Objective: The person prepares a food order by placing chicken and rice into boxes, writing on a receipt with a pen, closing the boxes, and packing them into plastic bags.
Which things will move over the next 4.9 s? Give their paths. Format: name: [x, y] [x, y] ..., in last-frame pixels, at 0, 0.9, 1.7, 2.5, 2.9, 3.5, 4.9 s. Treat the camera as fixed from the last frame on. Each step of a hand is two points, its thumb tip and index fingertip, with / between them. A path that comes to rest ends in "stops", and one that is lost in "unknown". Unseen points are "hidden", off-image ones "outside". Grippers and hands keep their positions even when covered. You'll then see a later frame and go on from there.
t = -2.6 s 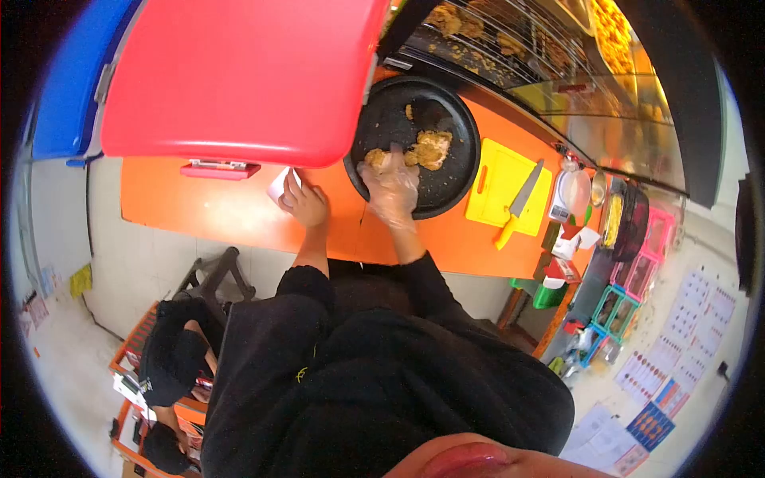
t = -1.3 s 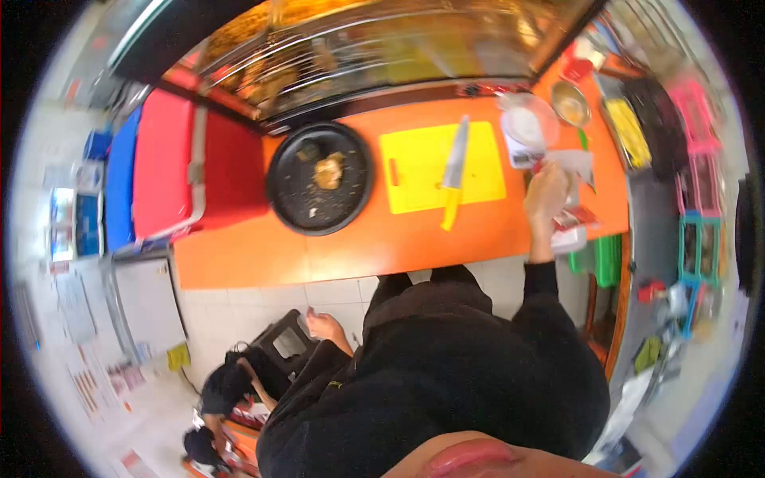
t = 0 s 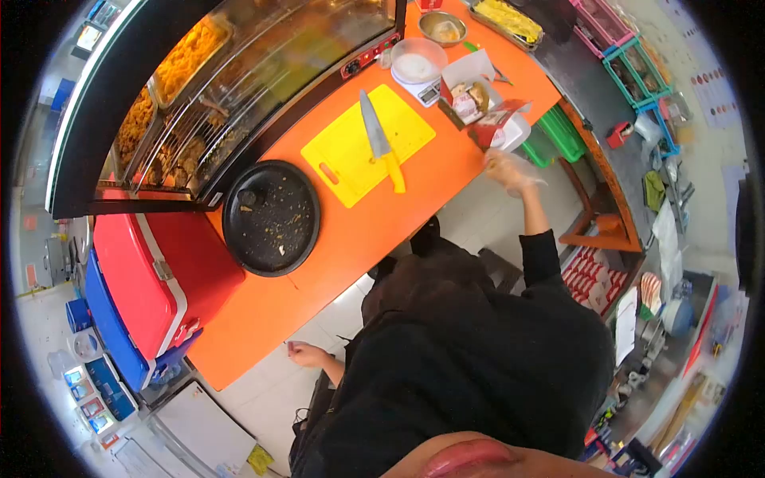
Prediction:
white paper receipt: [290, 347] [187, 155] [198, 253] [360, 223] [689, 219] [596, 124] [546, 49]
small fried crumb: hidden hidden hidden [365, 178] [702, 253] hidden hidden
sliding glass warmer door: [293, 66] [269, 67] [199, 137] [201, 116] stops
black serving spoon: hidden hidden hidden hidden hidden [550, 28] [514, 8]
left hand: [293, 347]/[290, 343] [209, 141]/[200, 119] [176, 228]/[167, 213] [349, 193]/[345, 183] [696, 251]/[701, 249] [590, 105]/[592, 106] [549, 42]/[525, 45]
right hand: [491, 170]/[489, 162] [533, 169]/[532, 162] [245, 222]/[239, 218] [388, 183]/[385, 162] [572, 172]/[570, 157] [570, 92]/[568, 89] [519, 23]/[514, 5]

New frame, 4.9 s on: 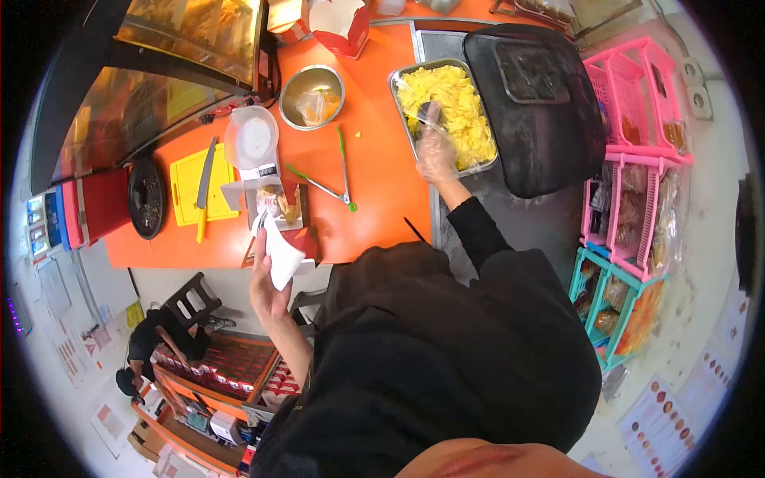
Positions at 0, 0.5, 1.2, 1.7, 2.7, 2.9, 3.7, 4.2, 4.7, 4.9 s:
white paper receipt: [281, 253] [271, 262] [261, 283] [207, 301] [183, 321] [192, 304] [235, 238] [241, 244] [224, 288] [203, 305]
black serving spoon: [426, 114] [427, 124] [427, 163] [402, 171] [251, 209] [252, 222] [432, 117] [424, 130] [444, 159] [440, 154]
left hand: [266, 258]/[263, 229] [265, 274]/[251, 240] [260, 297]/[242, 276] [209, 314]/[196, 298] [187, 332]/[175, 318] [195, 316]/[182, 299] [235, 253]/[219, 232] [240, 259]/[224, 237] [227, 302]/[212, 286] [209, 318]/[193, 304]
right hand: [427, 138]/[438, 105] [433, 136]/[434, 119] [429, 176]/[438, 159] [392, 175]/[398, 186] [245, 231]/[249, 219] [251, 243]/[256, 228] [430, 141]/[449, 114] [435, 138]/[437, 130] [426, 171]/[441, 159] [415, 168]/[419, 176]

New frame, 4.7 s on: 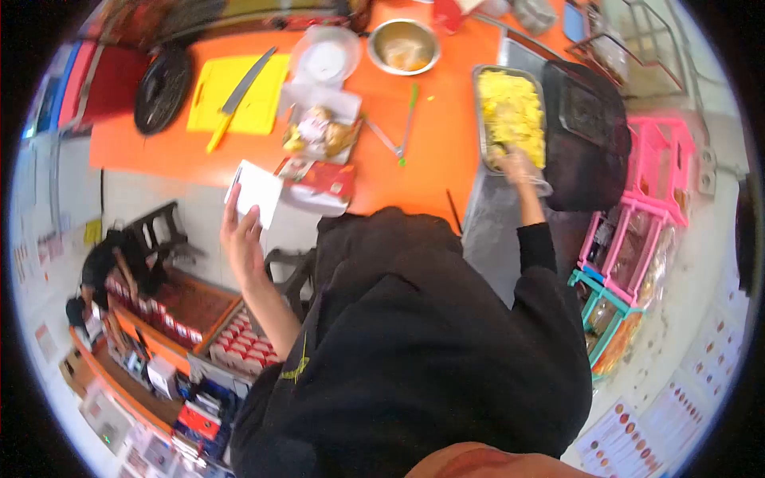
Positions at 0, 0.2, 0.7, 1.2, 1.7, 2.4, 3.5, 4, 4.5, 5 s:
white paper receipt: [256, 192] [217, 208] [174, 266] [163, 296] [166, 285] [331, 182] [486, 184] [480, 172] [465, 147] [442, 112]
black serving spoon: [500, 151] [508, 142] [308, 176] [320, 178] [324, 167] [511, 155] [495, 113] stops
black mesh food cover: [586, 135] [586, 135] [586, 135] [586, 135] [586, 135] [586, 135] [550, 129] [548, 123] [507, 118] [505, 116]
left hand: [255, 210]/[239, 186] [220, 226]/[201, 204] [178, 282]/[164, 267] [172, 305]/[159, 292] [168, 292]/[158, 277] [341, 198]/[335, 158] [501, 188]/[491, 190] [487, 160]/[481, 168] [451, 137]/[467, 142] [454, 131]/[450, 124]
right hand: [495, 152]/[506, 148] [496, 143]/[492, 152] [285, 208]/[288, 186] [285, 213]/[294, 194] [285, 211]/[287, 209] [523, 178]/[533, 174] [556, 211]/[558, 207] [564, 202]/[558, 201] [524, 198]/[517, 186] [539, 200]/[531, 194]

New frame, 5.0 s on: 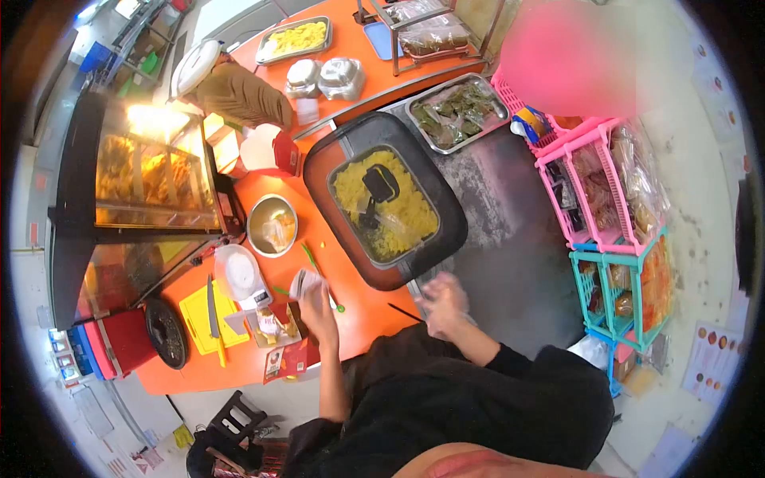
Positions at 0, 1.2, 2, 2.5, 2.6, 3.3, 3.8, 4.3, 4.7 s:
white paper receipt: [306, 284] [240, 359] [221, 428] [233, 410] [247, 404] [317, 376] [317, 380] [242, 407] [220, 446]
packets of green vegetables: hidden [429, 166] [302, 367] hidden hidden hidden hidden hidden [263, 336]
packets of brown condiment: hidden hidden hidden hidden hidden hidden [596, 196] [432, 307] [270, 335]
left hand: [326, 289]/[320, 285] [260, 365]/[237, 355] [238, 435]/[213, 422] [245, 414]/[224, 401] [259, 408]/[237, 394] [330, 382]/[304, 363] [330, 386]/[303, 368] [256, 413]/[231, 399] [229, 447]/[212, 439]
right hand: [447, 269]/[440, 266] [417, 179]/[412, 165] [292, 393]/[289, 379] [488, 308]/[488, 302] [548, 270]/[552, 263] [601, 207]/[604, 206] [600, 204]/[597, 198] [451, 336]/[433, 326] [254, 379]/[251, 370]

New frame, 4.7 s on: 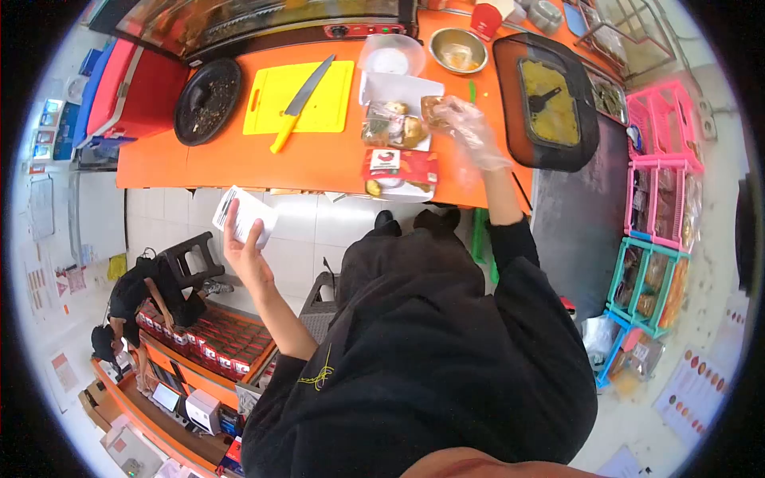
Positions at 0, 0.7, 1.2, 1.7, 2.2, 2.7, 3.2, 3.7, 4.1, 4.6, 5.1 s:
white paper receipt: [245, 216] [367, 187] [571, 194] [609, 221] [521, 166] [267, 219] [226, 198] [466, 207] [498, 162] [498, 155] [498, 156]
packets of brown condiment: [436, 112] [394, 129] stops
black pen: [521, 190] [521, 190] [521, 190] [521, 190] [521, 190] [521, 190] [521, 190] [517, 180] [527, 194] [503, 190] [509, 188]
left hand: [264, 221]/[238, 199] [397, 234]/[388, 192] [561, 218]/[571, 199] [594, 240]/[603, 224] [509, 176]/[513, 160] [277, 223]/[267, 208] [241, 204]/[235, 191] [454, 220]/[471, 199] [495, 175]/[494, 154] [494, 177]/[492, 148] [494, 178]/[492, 147]
right hand: [443, 117]/[436, 111] [465, 169]/[439, 154] [566, 240]/[587, 239] [621, 279]/[631, 275] [618, 267]/[619, 265] [398, 129]/[401, 121] [388, 111]/[392, 99] [517, 182]/[521, 173] [534, 178]/[533, 169] [499, 163]/[498, 166] [501, 164]/[499, 166]

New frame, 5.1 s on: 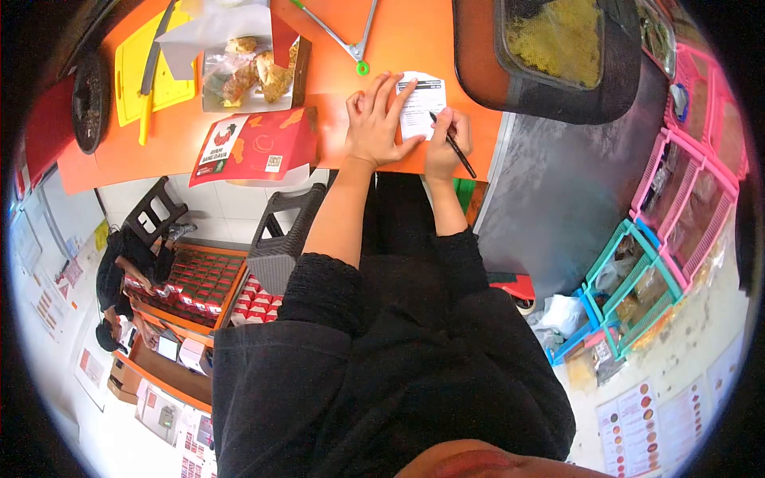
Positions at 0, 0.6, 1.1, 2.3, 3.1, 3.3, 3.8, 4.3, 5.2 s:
red takeaway box: [256, 148] [256, 148] [256, 148] [270, 151] [258, 159] [262, 153] [266, 149] [279, 159] [495, 261]
black pen: [453, 145] [447, 152] [435, 127] [432, 121] stops
left hand: [420, 136]/[415, 83] [420, 138]/[413, 83] [419, 139]/[413, 83] [231, 173]/[213, 142] [248, 213]/[240, 163] [256, 201]/[251, 160] [250, 194]/[250, 164] [254, 188]/[252, 141] [461, 292]/[518, 285]
right hand: [433, 112]/[430, 115] [431, 115]/[428, 121] [431, 116]/[429, 104] [286, 181]/[282, 143] [277, 210]/[245, 152] [276, 199]/[248, 148] [277, 191]/[250, 148] [301, 220]/[306, 189] [480, 293]/[475, 285]

